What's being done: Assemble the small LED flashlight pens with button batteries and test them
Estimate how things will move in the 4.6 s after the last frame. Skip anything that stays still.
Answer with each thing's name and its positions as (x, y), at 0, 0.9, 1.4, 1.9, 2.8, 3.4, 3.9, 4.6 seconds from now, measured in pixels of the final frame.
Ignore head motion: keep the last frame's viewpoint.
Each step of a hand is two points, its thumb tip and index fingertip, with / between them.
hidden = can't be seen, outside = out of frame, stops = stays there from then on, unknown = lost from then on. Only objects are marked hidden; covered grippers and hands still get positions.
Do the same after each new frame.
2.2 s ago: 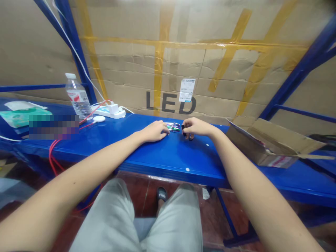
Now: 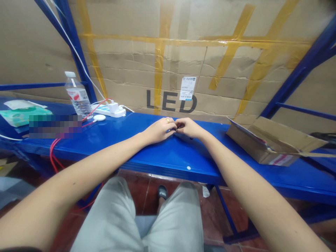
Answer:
left hand: (175, 131)/(176, 132) (167, 131)/(169, 134) (168, 132)/(168, 134) (174, 128)/(174, 130) (173, 127)/(175, 128) (169, 131)/(170, 133) (166, 132)/(171, 132) (174, 127)/(176, 131)

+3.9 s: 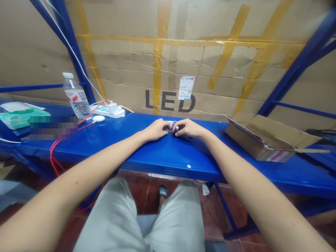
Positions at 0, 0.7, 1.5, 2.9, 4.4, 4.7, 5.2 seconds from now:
black LED flashlight pen: (175, 130) (176, 129) (173, 124) (171, 122) (172, 125) stops
left hand: (166, 131)/(171, 132) (174, 127)/(176, 130) (166, 116)/(165, 115) (171, 125)/(170, 119) (171, 126)/(172, 131) (172, 130)/(171, 130) (172, 129)/(172, 130)
right hand: (176, 135)/(173, 133) (175, 135)/(173, 132) (173, 130)/(170, 123) (172, 125)/(172, 123) (174, 129)/(175, 133) stops

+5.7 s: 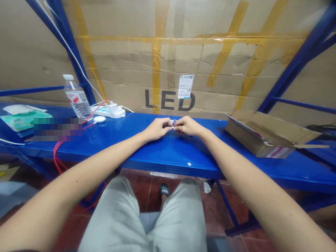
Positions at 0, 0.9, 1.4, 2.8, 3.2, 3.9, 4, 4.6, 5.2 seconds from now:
left hand: (173, 128)/(170, 129) (173, 127)/(172, 126) (173, 129)/(173, 131) (169, 124)/(171, 123) (170, 125)/(171, 125) (172, 127)/(173, 127) (172, 127)/(173, 127) (166, 121)/(167, 119) (172, 118)/(170, 122)
right hand: (173, 130)/(178, 133) (175, 127)/(178, 131) (175, 129)/(179, 132) (182, 131)/(183, 132) (174, 127)/(175, 126) (172, 125)/(173, 124) (173, 125)/(174, 124) (179, 125)/(174, 123) (173, 125)/(172, 128)

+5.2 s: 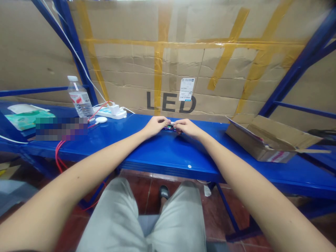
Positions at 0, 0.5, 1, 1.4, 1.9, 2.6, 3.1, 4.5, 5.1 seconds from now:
left hand: (173, 120)/(171, 123) (157, 110)/(168, 120) (158, 112)/(165, 120) (157, 111)/(166, 121) (157, 109)/(169, 119) stops

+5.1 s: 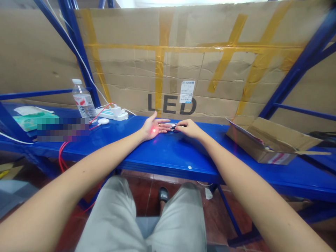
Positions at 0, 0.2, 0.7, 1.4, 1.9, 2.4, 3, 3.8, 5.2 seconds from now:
black LED flashlight pen: (176, 125) (176, 125) (177, 125) (173, 124) (173, 119) (172, 122) (171, 123) (171, 123) hidden
left hand: (156, 110)/(171, 121) (156, 111)/(170, 121) (159, 111)/(171, 122) (169, 126)/(168, 125) (169, 117)/(169, 118) (168, 121)/(169, 123) (166, 118)/(168, 121) (156, 124)/(158, 123) (167, 129)/(169, 130)
right hand: (176, 128)/(174, 131) (176, 128)/(174, 131) (176, 127)/(174, 130) (180, 126)/(179, 124) (179, 119)/(178, 118) (177, 123)/(176, 123) (181, 120)/(178, 119) (187, 130)/(182, 126) (178, 133)/(176, 133)

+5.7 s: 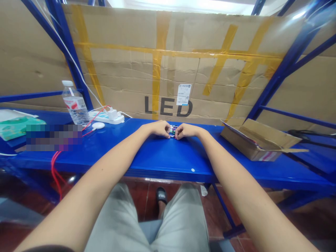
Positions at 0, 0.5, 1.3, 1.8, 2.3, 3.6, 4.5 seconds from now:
pink LED flashlight pen: (172, 136) (172, 135) (173, 128) (172, 130) (176, 130) stops
left hand: (168, 138)/(167, 135) (167, 136)/(167, 135) (173, 128)/(170, 129) (172, 133)/(169, 134) (168, 137)/(168, 136) (156, 134)/(158, 134) (162, 140)/(161, 139)
right hand: (178, 139)/(176, 139) (178, 139)/(175, 138) (173, 132)/(178, 133) (172, 135)/(176, 134) (177, 136)/(182, 135) stops

